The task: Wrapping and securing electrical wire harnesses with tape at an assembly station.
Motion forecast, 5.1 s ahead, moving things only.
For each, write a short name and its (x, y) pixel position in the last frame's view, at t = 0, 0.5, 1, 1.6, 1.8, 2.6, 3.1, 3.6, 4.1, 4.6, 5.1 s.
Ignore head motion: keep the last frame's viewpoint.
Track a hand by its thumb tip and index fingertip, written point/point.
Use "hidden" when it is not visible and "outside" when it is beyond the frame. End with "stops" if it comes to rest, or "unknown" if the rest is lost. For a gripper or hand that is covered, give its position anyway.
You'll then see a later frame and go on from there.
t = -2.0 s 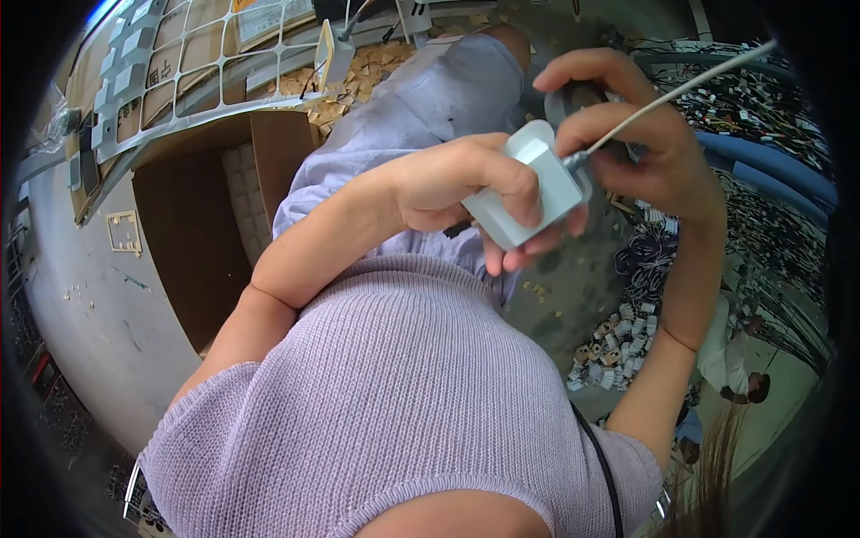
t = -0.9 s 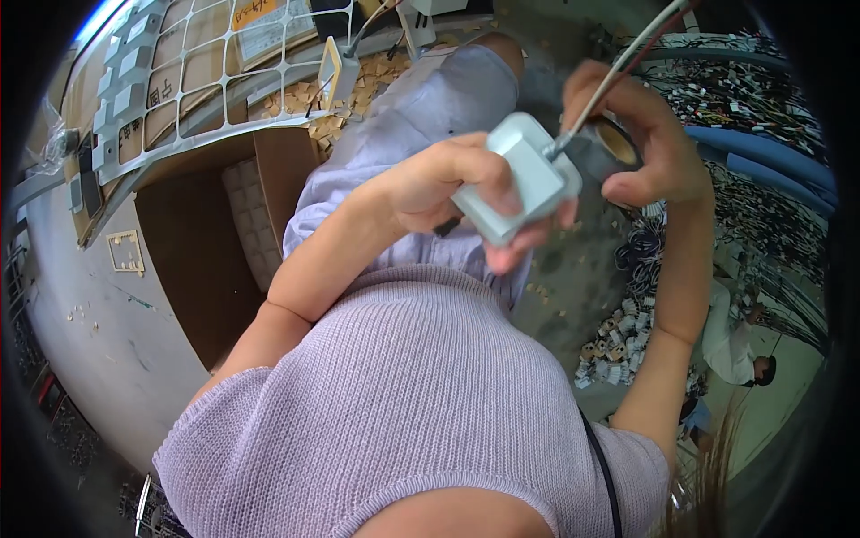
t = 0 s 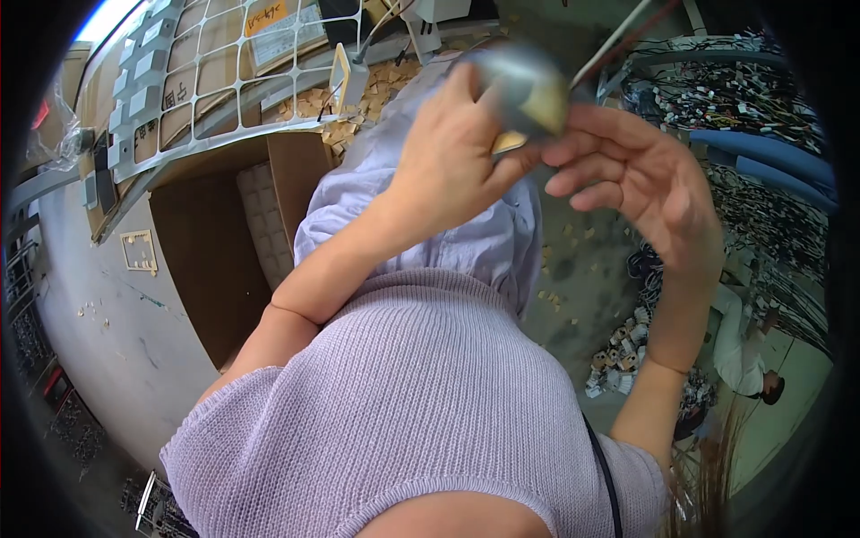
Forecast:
gray tape roll: (524, 91) (571, 122) (543, 147) (530, 262) (567, 219) (654, 105) (671, 138) (653, 86) (649, 102) (567, 15) (599, 31)
wire harness with white square housing: (505, 134) (484, 113) (440, 149) (425, 277) (222, 241) hidden hidden hidden hidden hidden hidden
wire harness with white square housing: hidden hidden hidden hidden hidden (587, 119) (544, 79) (544, 69) (554, 69) (586, 99) (604, 132)
left hand: (544, 151)/(541, 88) (529, 125)/(526, 115) (486, 164)/(483, 157) (379, 326)/(394, 316) (184, 250)/(198, 236) (592, 124)/(606, 131) (558, 145)/(578, 64) (551, 111)/(578, 30) (556, 103)/(576, 26) (586, 90)/(646, 121) (558, 107)/(667, 189)
right hand: (613, 179)/(575, 119) (565, 146)/(560, 107) (510, 168)/(514, 126) (501, 316)/(502, 298) (675, 183)/(656, 173) (612, 121)/(619, 105) (713, 135)/(652, 89) (619, 101)/(645, 48) (619, 153)/(621, 42) (641, 44)/outside (671, 97)/(600, 46)

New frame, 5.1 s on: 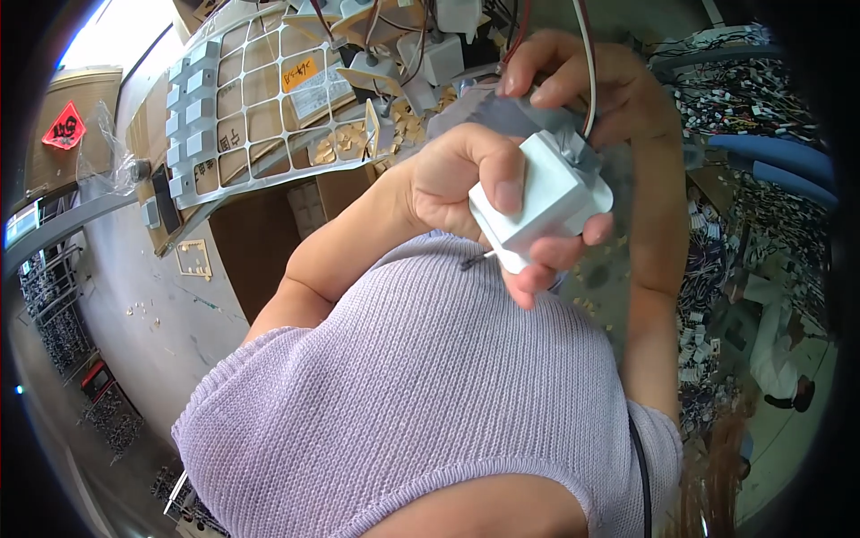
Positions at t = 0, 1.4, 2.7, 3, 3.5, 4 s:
gray tape roll: (548, 101) (514, 120) (564, 143) (609, 149) (545, 139) (573, 130)
wire harness with white square housing: (540, 199) (514, 199) (517, 198) (506, 170) (510, 221) (491, 194)
left hand: (500, 188)/(602, 235) (490, 217)/(568, 231) (518, 93)/(579, 191) (524, 140)/(569, 173) (533, 156)/(581, 210) (509, 146)/(543, 164)
right hand: (617, 148)/(549, 116) (583, 127)/(571, 67) (590, 179)/(561, 82) (598, 186)/(566, 119) (581, 166)/(531, 77) (565, 182)/(540, 113)

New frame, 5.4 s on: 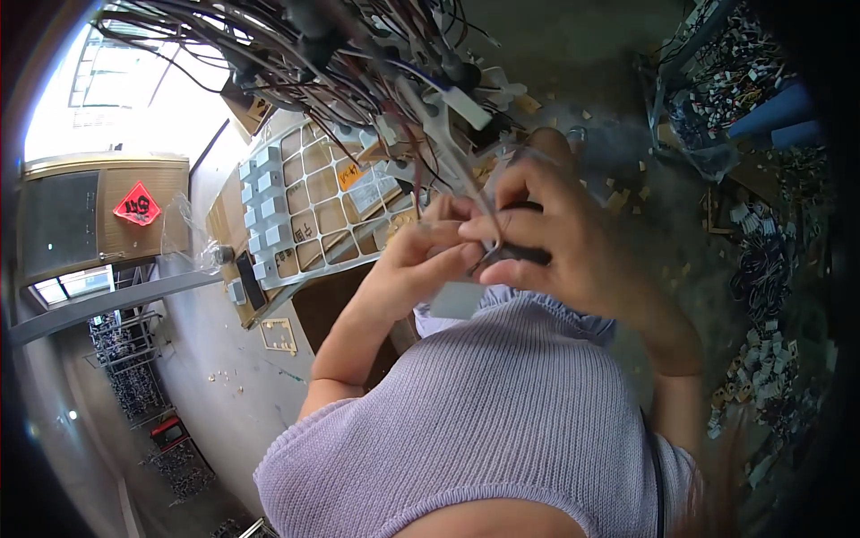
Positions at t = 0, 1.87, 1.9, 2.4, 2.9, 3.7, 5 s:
gray tape roll: (517, 242) (634, 206) (630, 205) (596, 213) (587, 238) (557, 213) (584, 217)
wire harness with white square housing: (457, 293) (357, 162) stops
wire harness with white square housing: hidden (541, 214) (542, 213) (546, 224) (555, 211) (557, 298) (548, 281)
left hand: (480, 258)/(491, 256) (563, 242)/(554, 179) (563, 242)/(553, 178) (560, 256)/(561, 192) (560, 241)/(555, 183) (541, 289)/(585, 352) (534, 265)/(588, 320)
right hand: (496, 268)/(499, 222) (663, 172)/(631, 180) (656, 177)/(625, 179) (578, 245)/(584, 177) (589, 281)/(574, 186) (598, 251)/(567, 236) (613, 282)/(551, 175)

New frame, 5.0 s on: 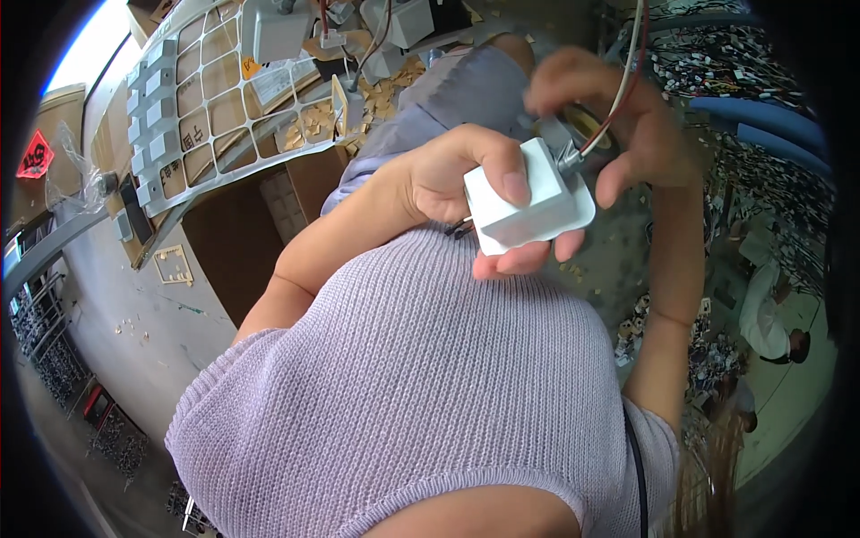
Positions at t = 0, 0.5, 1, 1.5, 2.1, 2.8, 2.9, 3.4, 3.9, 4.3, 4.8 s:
gray tape roll: (580, 132) (574, 126) (589, 128) (504, 70) (561, 117) (496, 97) (460, 58) (532, 136) (553, 111) (569, 93) (588, 71)
wire harness with white square housing: (528, 198) (510, 104) (518, 168) (506, 136) (491, 116) (452, 94) (458, 130) (459, 99) hidden hidden hidden
left hand: (518, 176)/(570, 250) (527, 140)/(521, 119) (535, 111)/(569, 193) (528, 116)/(519, 102) (513, 127)/(513, 94) (481, 91)/(481, 90) (488, 101)/(486, 103) (492, 137)/(486, 115) (271, 203)/(286, 194) (170, 131)/(141, 113) (207, 123)/(185, 127)
right hand: (601, 211)/(546, 75) (607, 166)/(565, 67) (576, 167)/(542, 108) (595, 109)/(557, 65) (565, 147)/(535, 104) (521, 134)/(509, 99) (523, 123)/(514, 101) (512, 134)/(510, 111) (754, 183)/(744, 178) outside (596, 45)/(568, 18)

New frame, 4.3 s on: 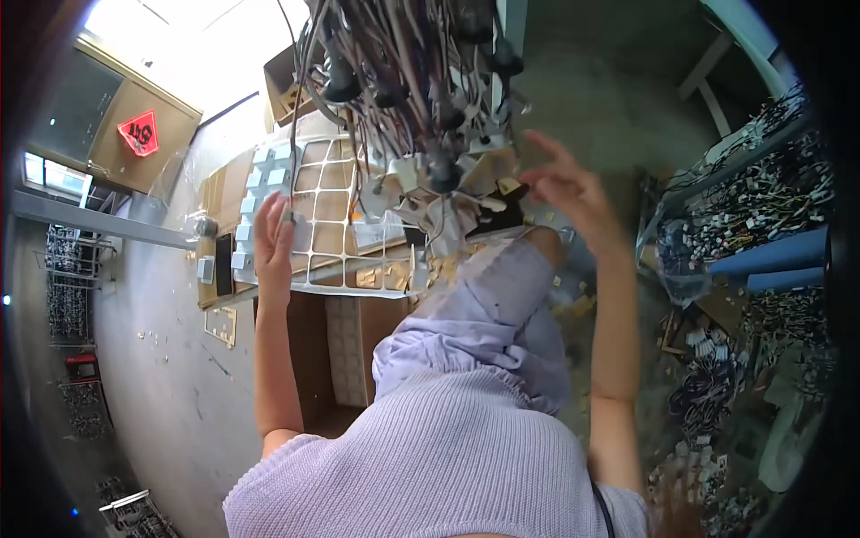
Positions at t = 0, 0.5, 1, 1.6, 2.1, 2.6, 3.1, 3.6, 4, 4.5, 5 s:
gray tape roll: (587, 288) (605, 268) (588, 298) (561, 340) (600, 302) (604, 291) (588, 317) (564, 271) (557, 265) (593, 294) (542, 280)
wire harness with white square housing: hidden (583, 218) (625, 271) (523, 312) (530, 263) (548, 279) (551, 280) (553, 346) (533, 347) (541, 283) (520, 347)
left hand: (292, 225)/(273, 194) (314, 227)/(294, 219) (526, 343)/(547, 309) (527, 310)/(564, 262) (541, 303)/(566, 245) (553, 308)/(574, 244) (551, 305)/(571, 243) (528, 365)/(592, 375) (505, 348)/(571, 389) (536, 325)/(556, 293) (495, 342)/(559, 385)
right hand: (545, 184)/(531, 170) (612, 246)/(598, 221) (612, 312)/(631, 292) (562, 308)/(533, 307) (590, 309)/(595, 290) (577, 322)/(601, 258) (576, 353)/(582, 268) (590, 310)/(579, 226) (573, 318)/(563, 299) (591, 309)/(571, 270) (579, 383)/(548, 250)

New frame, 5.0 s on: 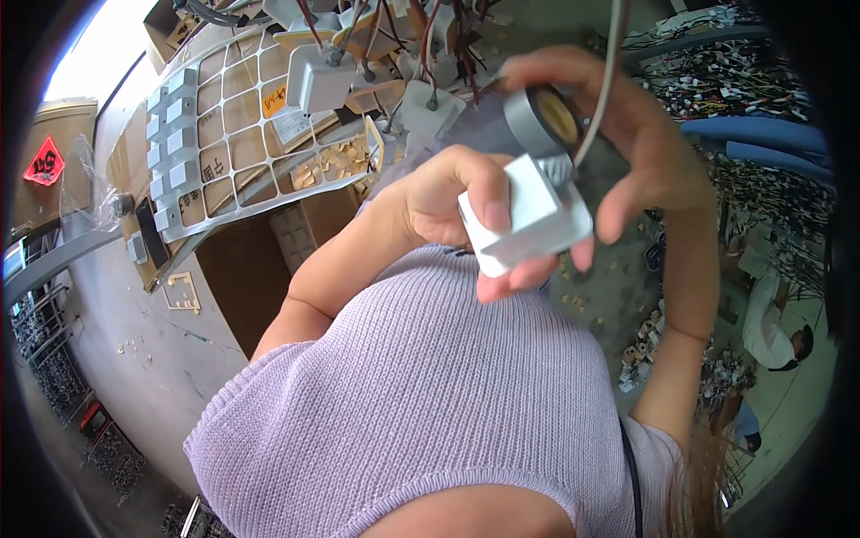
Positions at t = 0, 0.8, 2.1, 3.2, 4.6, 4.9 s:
gray tape roll: (543, 121) (572, 137) (530, 140) (429, 139) (528, 52) (577, 195)
wire harness with white square housing: (525, 214) (518, 180) (479, 148) (430, 216) hidden hidden
wire harness with white square housing: hidden hidden hidden hidden (480, 34) (540, 122)
left hand: (494, 213)/(580, 256) (529, 102)/(568, 169) (512, 130)/(512, 129) (435, 184)/(457, 176) (248, 103)/(165, 100) (579, 175)/(542, 84)
right hand: (619, 252)/(540, 86) (618, 160)/(565, 72) (552, 165)/(539, 112) (411, 193)/(393, 117) (497, 72)/(504, 69) (551, 194)/(555, 180)

